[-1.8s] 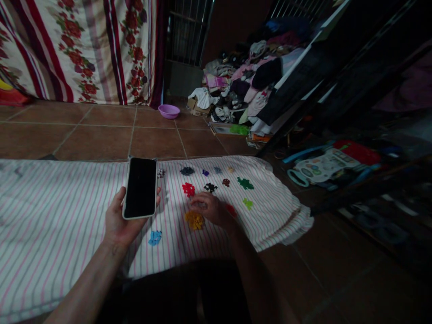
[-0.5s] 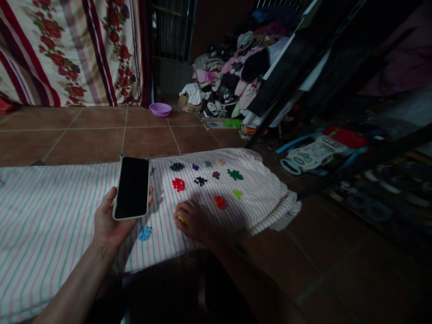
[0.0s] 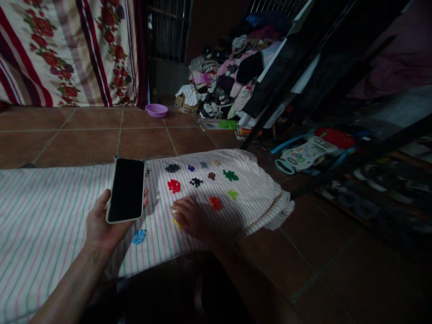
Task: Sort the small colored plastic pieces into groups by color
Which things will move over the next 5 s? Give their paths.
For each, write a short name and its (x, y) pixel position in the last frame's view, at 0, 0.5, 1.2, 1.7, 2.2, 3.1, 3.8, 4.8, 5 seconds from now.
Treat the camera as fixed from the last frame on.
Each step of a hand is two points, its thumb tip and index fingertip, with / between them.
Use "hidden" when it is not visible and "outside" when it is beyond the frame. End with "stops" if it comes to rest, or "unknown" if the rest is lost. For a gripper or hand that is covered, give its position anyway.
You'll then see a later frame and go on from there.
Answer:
black smartphone in a pale case: (127, 190) (125, 193) (122, 193) (125, 193) (132, 193) (134, 189) (121, 190) (119, 189) (114, 189)
left hand: (113, 192)/(127, 183) (110, 195)/(124, 183) (108, 194)/(123, 184) (112, 196)/(125, 184) (121, 194)/(130, 185) (125, 190)/(132, 180) (112, 191)/(123, 187) (108, 192)/(120, 183) (102, 193)/(115, 184)
right hand: (176, 214)/(172, 212) (229, 190)/(226, 189) (230, 195)/(227, 194) (234, 188)/(229, 187) (233, 185)/(226, 181) (222, 173)/(220, 173) (228, 173)/(227, 175) (217, 166)/(215, 163) (208, 168)/(205, 162)

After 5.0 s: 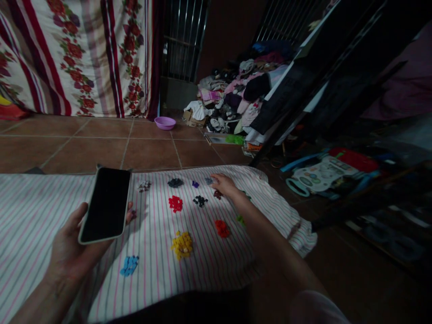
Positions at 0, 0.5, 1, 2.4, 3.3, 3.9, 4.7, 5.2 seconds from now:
black smartphone in a pale case: (107, 204) (92, 207) (82, 207) (68, 208) (55, 208) (24, 220) (20, 215) (22, 215)
left hand: (92, 209)/(109, 198) (74, 213)/(92, 199) (63, 213)/(83, 196) (41, 215)/(67, 197) (28, 214)/(60, 197) outside/(28, 205) outside/(23, 200) outside/(25, 202)
right hand: (212, 185)/(210, 178) (207, 183)/(204, 179) (215, 180)/(210, 177) (195, 185)/(191, 183) (208, 177)/(204, 172) (189, 252)/(181, 248) (195, 200)/(196, 196) (196, 200)/(196, 197)

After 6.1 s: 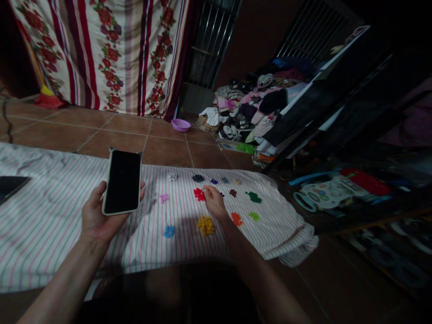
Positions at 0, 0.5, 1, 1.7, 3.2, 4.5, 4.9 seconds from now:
black smartphone in a pale case: (123, 182) (119, 182) (111, 182) (110, 182) (115, 182) stops
left hand: (109, 183)/(122, 175) (103, 184)/(117, 174) (94, 184)/(110, 175) (93, 184)/(110, 175) (98, 185)/(115, 175) stops
right hand: (206, 191)/(202, 188) (194, 190)/(193, 187) (192, 191)/(188, 191) (188, 194)/(184, 193) (191, 192)/(189, 187) (199, 202)/(198, 191) (188, 201)/(190, 190)

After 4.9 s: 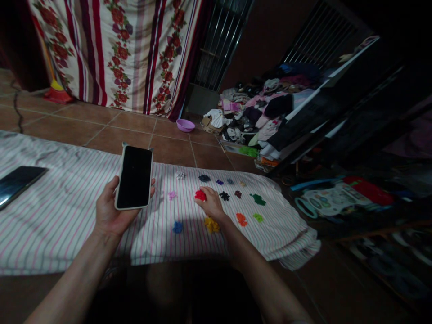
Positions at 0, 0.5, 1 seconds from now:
right hand: (196, 200)/(198, 189) (213, 196)/(210, 192) (213, 206)/(207, 200)

